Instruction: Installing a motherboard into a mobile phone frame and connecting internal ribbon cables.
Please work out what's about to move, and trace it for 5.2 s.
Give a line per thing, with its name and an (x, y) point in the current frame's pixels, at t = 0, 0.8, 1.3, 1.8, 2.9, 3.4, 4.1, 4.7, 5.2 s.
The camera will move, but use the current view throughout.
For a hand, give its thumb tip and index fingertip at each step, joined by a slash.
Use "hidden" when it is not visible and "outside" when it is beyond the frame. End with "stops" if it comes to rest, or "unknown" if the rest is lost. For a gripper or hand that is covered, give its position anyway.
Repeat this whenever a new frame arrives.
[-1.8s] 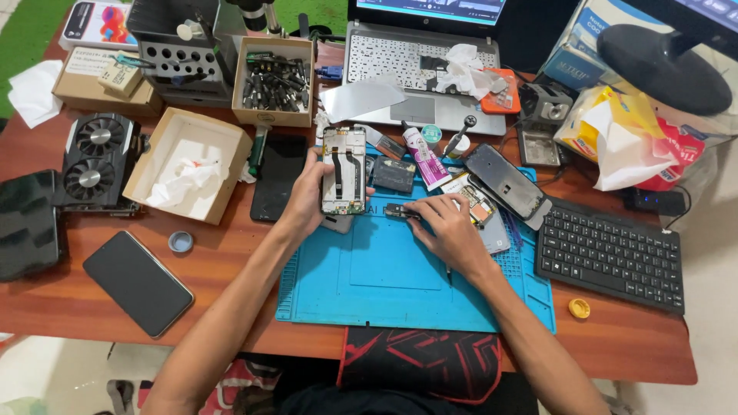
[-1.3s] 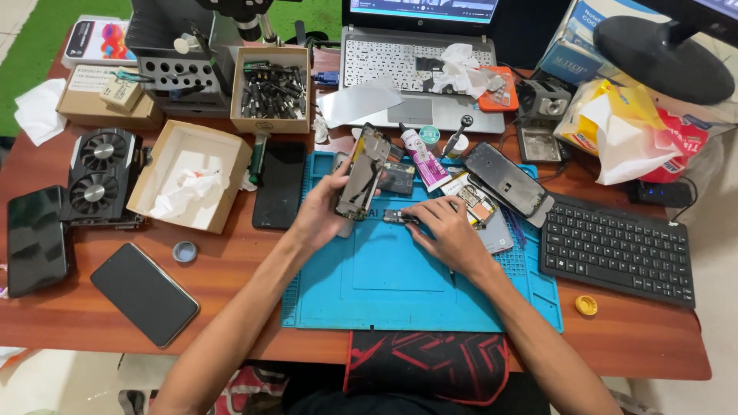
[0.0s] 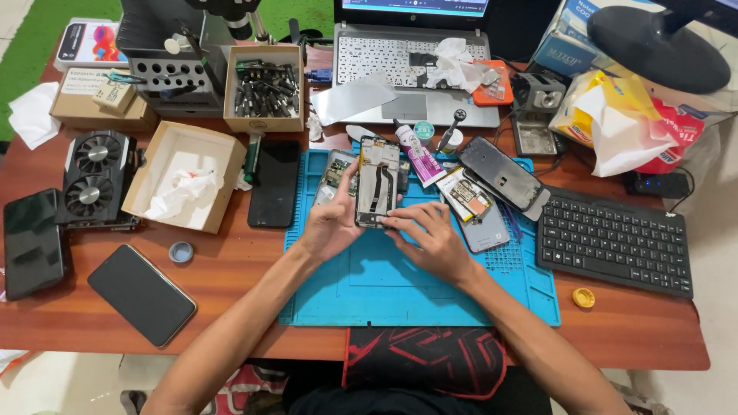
phone frame with black ribbon cables: (377, 183) (379, 184) (381, 189) (377, 183) (293, 140) (287, 140) (291, 141) (277, 138) (280, 141)
small black phone speaker module: (374, 220) (376, 221) (377, 225) (375, 220) (303, 178) (297, 177) (300, 177) (289, 173) (290, 175)
gray precision screwdriver: (451, 129) (451, 129) (451, 129) (451, 129) (445, 127) (376, 172) (377, 170) (413, 150) (404, 150)
green phone motherboard: (338, 172) (338, 172) (338, 172) (338, 172) (338, 172) (338, 172) (336, 170) (384, 168) (375, 162)
left hand: (344, 228)/(364, 159) (365, 229)/(365, 158) (362, 230)/(372, 168) (370, 222)/(363, 158) (295, 161)/(280, 121) (290, 152)/(276, 122) (291, 156)/(279, 126) (270, 146)/(259, 123) (273, 148)/(262, 124)
right hand: (390, 228)/(385, 222) (386, 233)/(386, 218) (403, 228)/(394, 232) (398, 223)/(385, 226) (439, 123)/(430, 112) (359, 187)/(366, 172) (347, 179)/(360, 169) (402, 165)/(406, 162) (393, 160)/(399, 155)

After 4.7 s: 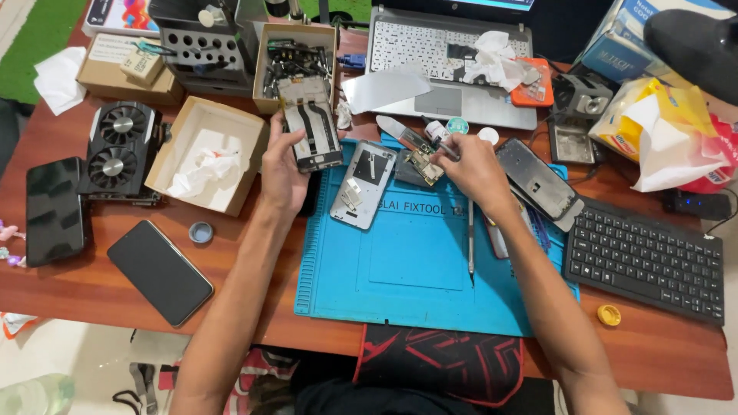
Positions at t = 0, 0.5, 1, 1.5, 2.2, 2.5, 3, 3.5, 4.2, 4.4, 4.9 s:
phone frame with black ribbon cables: (310, 124) (313, 128) (317, 128) (324, 132) (343, 140) (348, 147) stops
small black phone speaker module: (319, 161) (321, 164) (323, 166) (329, 169) (343, 179) (345, 186) stops
gray precision screwdriver: (446, 148) (439, 147) (383, 217) (409, 190) (409, 175) (407, 175) (411, 165) (406, 156) (412, 147) (413, 149) (413, 172)
silver phone back cover: (363, 186) (363, 186) (361, 183) (375, 190) (391, 193) stops
left hand: (302, 132)/(293, 106) (306, 134)/(296, 108) (311, 135)/(302, 109) (320, 140)/(309, 109) (338, 149)/(332, 123) stops
right hand: (434, 162)/(437, 159) (426, 156)/(433, 151) (377, 225)/(354, 213) (410, 197)/(410, 193) (397, 189)/(396, 182) (395, 190)/(394, 181) (399, 172)/(398, 165) (398, 169)/(391, 166) (404, 160)/(394, 153) (405, 160)/(395, 155) (403, 197)/(401, 183)

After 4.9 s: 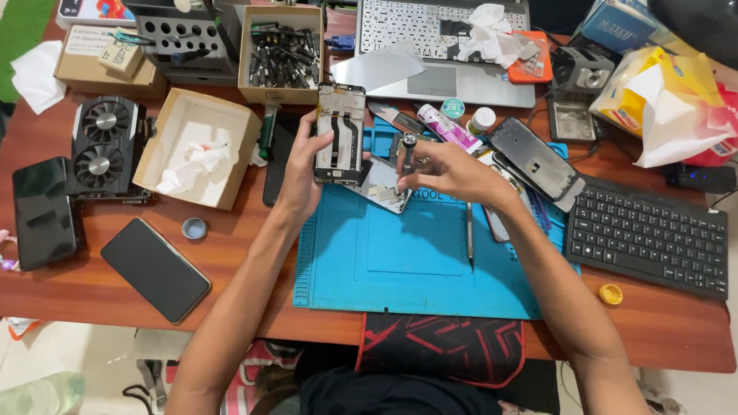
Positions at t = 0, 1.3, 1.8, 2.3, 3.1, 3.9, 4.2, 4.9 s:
phone frame with black ribbon cables: (339, 134) (365, 155) (368, 154) (347, 142) (353, 143) (358, 143) (365, 148) (369, 151)
small black phone speaker module: (337, 175) (362, 195) (368, 194) (351, 181) (354, 184) (363, 183) (370, 190) (371, 193)
gray precision screwdriver: (407, 158) (435, 120) (444, 114) (411, 131) (404, 141) (446, 114) (439, 126) (431, 129)
left hand: (331, 136)/(327, 112) (376, 155)/(371, 113) (382, 165)/(384, 125) (353, 142)/(354, 106) (355, 142)/(350, 94) (368, 161)/(368, 145) (387, 178)/(389, 164) (388, 173)/(385, 172)
right hand: (399, 184)/(396, 170) (422, 127)/(424, 116) (431, 120)/(430, 109) (404, 139)/(398, 134) (391, 160)/(392, 146) (427, 122)/(431, 111) (425, 125)/(430, 117) (410, 143)/(415, 128)

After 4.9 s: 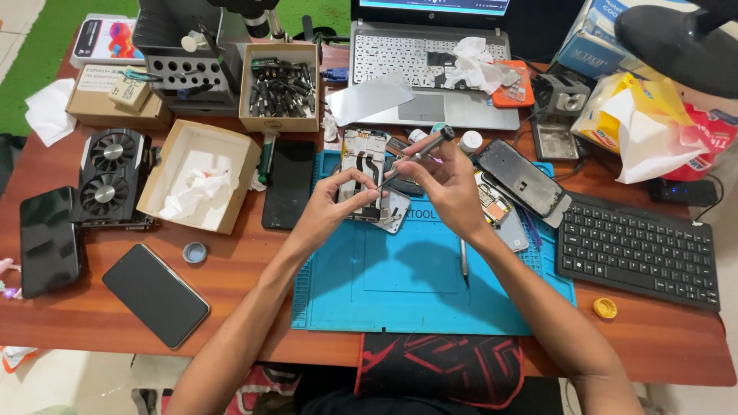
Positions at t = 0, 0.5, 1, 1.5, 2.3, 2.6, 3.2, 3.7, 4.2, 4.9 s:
phone frame with black ribbon cables: (362, 174) (364, 174) (359, 169) (361, 170) (361, 168) (359, 167) (336, 158) (348, 165) (358, 175) (363, 180)
small black phone speaker module: (364, 213) (363, 211) (366, 205) (368, 205) (369, 206) (366, 204) (341, 196) (347, 205) (359, 213) (361, 219)
gray precision screwdriver: (419, 152) (420, 150) (390, 175) (388, 176) (393, 181) (396, 184) (394, 185) (395, 181) (422, 151) (418, 157)
left hand: (380, 194)/(378, 193) (368, 177)/(362, 142) (359, 204)/(333, 134) (359, 206)/(335, 138) (365, 204)/(338, 133) (360, 205)/(330, 135) (334, 182)/(309, 123) (345, 183)/(318, 123) (373, 193)/(374, 179) (379, 195)/(376, 191)
right hand: (399, 166)/(403, 151) (405, 163)/(434, 115) (387, 188)/(407, 158) (383, 189)/(401, 163) (395, 185)/(403, 174) (392, 185)/(404, 178) (395, 188)/(393, 166) (395, 183)/(392, 159) (434, 140)/(458, 111) (430, 149)/(459, 123)

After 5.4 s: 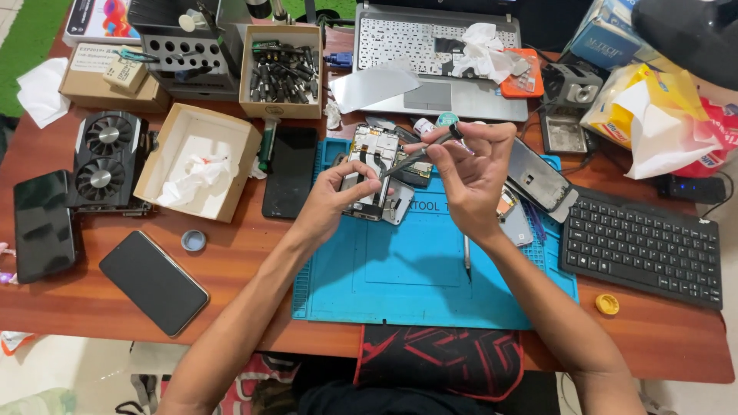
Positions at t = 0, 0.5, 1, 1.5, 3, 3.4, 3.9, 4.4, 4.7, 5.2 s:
phone frame with black ribbon cables: (370, 172) (363, 165) (362, 164) (363, 165) (367, 193) (375, 201) stops
small black phone speaker module: (364, 211) (367, 201) (366, 201) (367, 203) (359, 231) (363, 239) stops
gray precision screwdriver: (422, 152) (393, 182) (385, 183) (383, 187) (435, 150) (450, 137) (430, 152) stops
green phone motherboard: (416, 165) (416, 165) (416, 165) (416, 165) (415, 158) (405, 147) (384, 168) stops
left hand: (381, 185)/(375, 182) (333, 138)/(320, 107) (323, 143)/(321, 113) (324, 148)/(317, 125) (383, 180)/(366, 175) (388, 186)/(372, 185) (387, 183)/(363, 180) (390, 184)/(370, 183) (390, 185)/(370, 183) (389, 182)/(376, 180)
right hand: (433, 147)/(463, 121) (392, 189)/(402, 170) (378, 192)/(389, 180) (375, 197)/(383, 183) (433, 166)/(429, 144) (422, 150)/(425, 135) (406, 166)/(406, 155) stops

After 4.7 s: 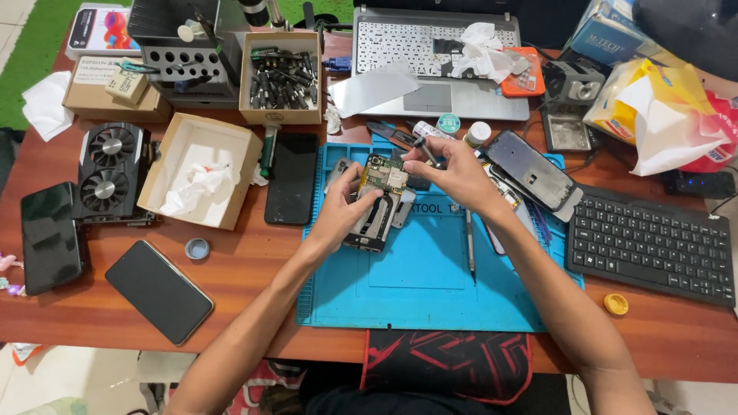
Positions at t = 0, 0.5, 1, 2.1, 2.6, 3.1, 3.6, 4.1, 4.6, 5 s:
left hand: (390, 189)/(371, 187) (390, 186)/(376, 184) (391, 183)/(376, 181) (390, 182)/(378, 174) (389, 185)/(380, 175) (388, 185)/(385, 176) (382, 182)/(383, 168) (380, 170)/(386, 168) (378, 168)/(381, 170) (379, 177)/(384, 176)

